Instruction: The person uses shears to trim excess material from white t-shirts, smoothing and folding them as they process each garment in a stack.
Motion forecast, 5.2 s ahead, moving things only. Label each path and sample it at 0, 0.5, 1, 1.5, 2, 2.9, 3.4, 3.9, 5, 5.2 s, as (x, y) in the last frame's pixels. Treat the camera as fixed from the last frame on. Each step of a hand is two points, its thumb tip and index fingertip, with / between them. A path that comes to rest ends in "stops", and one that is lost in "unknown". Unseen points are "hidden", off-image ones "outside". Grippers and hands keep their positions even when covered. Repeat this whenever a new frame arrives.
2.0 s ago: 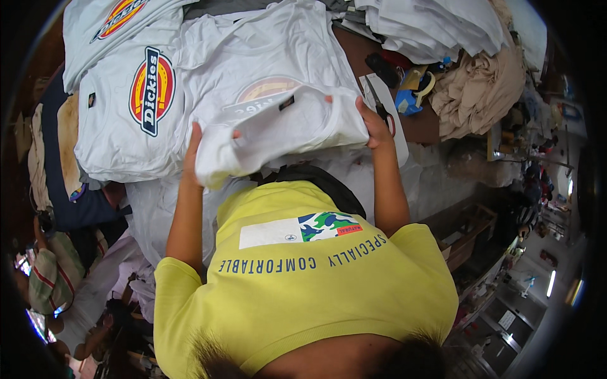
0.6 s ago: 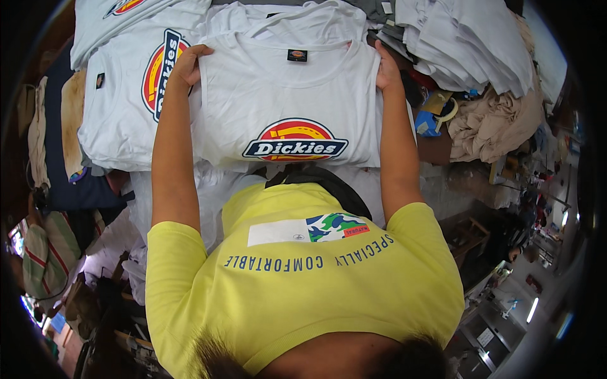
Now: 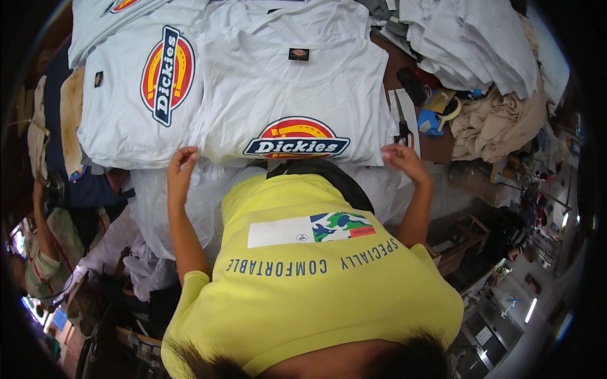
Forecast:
white sleeveless Dickies shirt: (296, 125) (295, 124) (296, 121) (298, 124) (290, 133) (311, 126) (313, 123) (307, 125) stops
left hand: (195, 155)/(194, 149) (207, 156)/(197, 149) (209, 150)/(205, 151) (214, 169)/(206, 153) (196, 176)/(201, 167) (355, 26)/(360, 44) (361, 34)/(356, 22) (366, 45)/(371, 39) (298, 71)/(290, 52) (293, 70)/(285, 51)
right hand: (386, 154)/(383, 148) (374, 169)/(381, 157) (372, 162)/(373, 161) (382, 163)/(380, 164) (385, 163)/(383, 161) (372, 169)/(376, 169) (372, 165)/(378, 162) (371, 166)/(372, 164) (365, 172)/(372, 172) (366, 172)/(372, 171)

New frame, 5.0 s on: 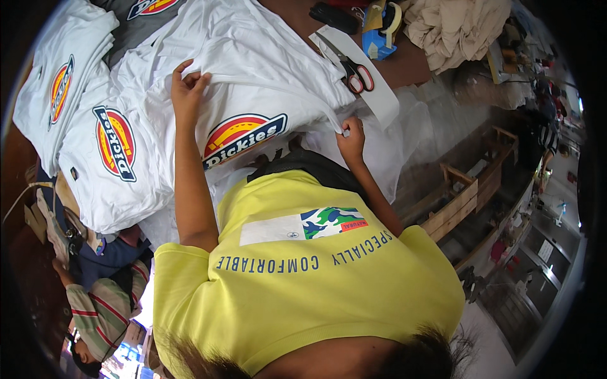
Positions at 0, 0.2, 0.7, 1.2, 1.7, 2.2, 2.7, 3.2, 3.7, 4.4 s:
white sleeveless Dickies shirt: (249, 118) (249, 119) (242, 116) (234, 120) (237, 115) (237, 116) (240, 113) (232, 117) stops
left hand: (208, 74)/(193, 62) (205, 75)/(191, 63) (205, 69)/(193, 55) (166, 61)/(164, 51) (152, 74)/(148, 74) (137, 75)/(133, 85) (168, 80)/(163, 75) (289, 131)/(291, 95) (150, 76)/(141, 71) (130, 82)/(126, 89)
right hand: (339, 129)/(345, 127) (340, 129)/(345, 125) (338, 122)/(343, 118) (348, 97)/(352, 85) (250, 13)/(257, 2) (249, 7)/(255, 2) (245, 8)/(252, 5) outside (235, 1)/outside (231, 2)/outside

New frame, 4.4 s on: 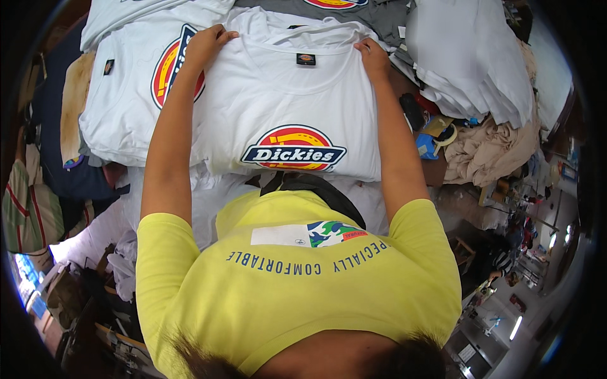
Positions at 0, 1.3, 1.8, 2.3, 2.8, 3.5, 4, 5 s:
white sleeveless Dickies shirt: (294, 131) (298, 141) (301, 140) (308, 144) (306, 147) (293, 141) (293, 136) (304, 146)
left hand: (235, 33)/(222, 36) (255, 199)/(260, 183) (250, 181)/(244, 175) (256, 205)/(255, 204) (259, 205)/(259, 205) (193, 174)/(192, 162) (194, 169)/(191, 167) (225, 157)/(228, 146)
right hand: (355, 44)/(361, 44) (350, 100)/(346, 90) (327, 112)/(336, 90) (347, 101)/(351, 95) (354, 98)/(355, 93) (344, 116)/(343, 104) (374, 177)/(381, 172) (354, 167)/(353, 156)

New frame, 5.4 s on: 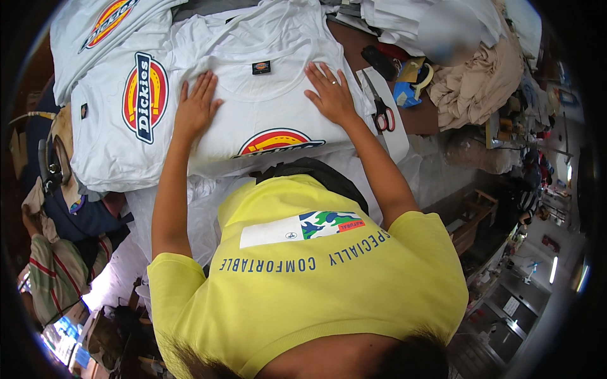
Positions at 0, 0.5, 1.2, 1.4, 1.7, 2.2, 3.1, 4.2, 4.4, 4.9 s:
white sleeveless Dickies shirt: (275, 125) (272, 126) (270, 125) (270, 125) (272, 124) (270, 125) (274, 129) (284, 123) (283, 124) (288, 128)
left hand: (219, 99)/(214, 76) (205, 60)/(200, 45) (196, 54)/(186, 54) (199, 54)/(187, 54) (197, 47)/(186, 53) (174, 87)/(172, 82) (204, 152)/(201, 143) (330, 43)/(323, 29) (336, 47)/(328, 35) (326, 34)/(315, 28)
right hand: (307, 93)/(308, 70) (302, 43)/(302, 27) (310, 34)/(313, 29) (308, 33)/(311, 27) (314, 30)/(318, 26) (334, 46)/(335, 40) (337, 118)/(340, 110) (361, 145)/(365, 140) (353, 141)/(360, 135) (353, 154)/(357, 155)

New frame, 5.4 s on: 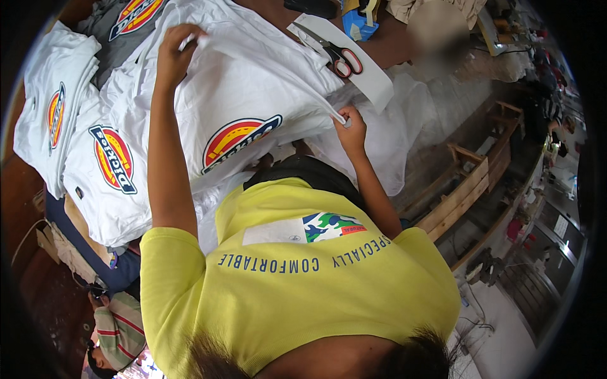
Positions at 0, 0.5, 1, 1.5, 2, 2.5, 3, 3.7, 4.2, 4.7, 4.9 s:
white sleeveless Dickies shirt: (242, 118) (240, 122) (237, 122) (232, 121) (228, 123) (225, 123) (227, 122) (222, 116) stops
left hand: (193, 41)/(200, 31) (198, 88)/(187, 79) (193, 93)/(185, 78) (208, 50)/(195, 32) (122, 100)/(120, 104) (134, 95)/(128, 97) (131, 88)/(127, 94) (119, 90)/(115, 91) (283, 97)/(271, 67) unknown
right hand: (333, 117)/(340, 113) (328, 121)/(331, 114) (330, 117)/(334, 110) (339, 105)/(342, 98) (227, 25)/(234, 17) (222, 23)/(225, 13) (218, 22)/(222, 15) outside (207, 7)/(214, 2) (204, 3)/(210, 2) (203, 9)/(209, 3)

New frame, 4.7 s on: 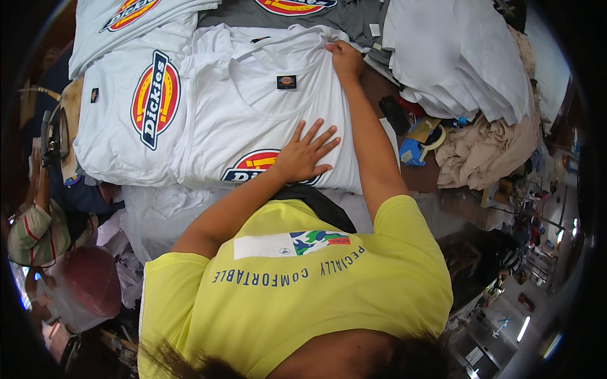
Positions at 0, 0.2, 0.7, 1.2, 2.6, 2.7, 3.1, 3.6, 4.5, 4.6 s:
white sleeveless Dickies shirt: (270, 145) (273, 146) (275, 144) (276, 146) (274, 145) (274, 144) (274, 143) (273, 143) (276, 242) (280, 247)
right hand: (330, 44)/(333, 46) (325, 48)/(331, 46) (337, 53)/(341, 50) (334, 54)/(340, 52) (340, 47)/(348, 48) (339, 47)/(348, 49) (322, 52)/(339, 59) (325, 37)/(337, 43) (417, 235)/(421, 223) (425, 242)/(428, 231)

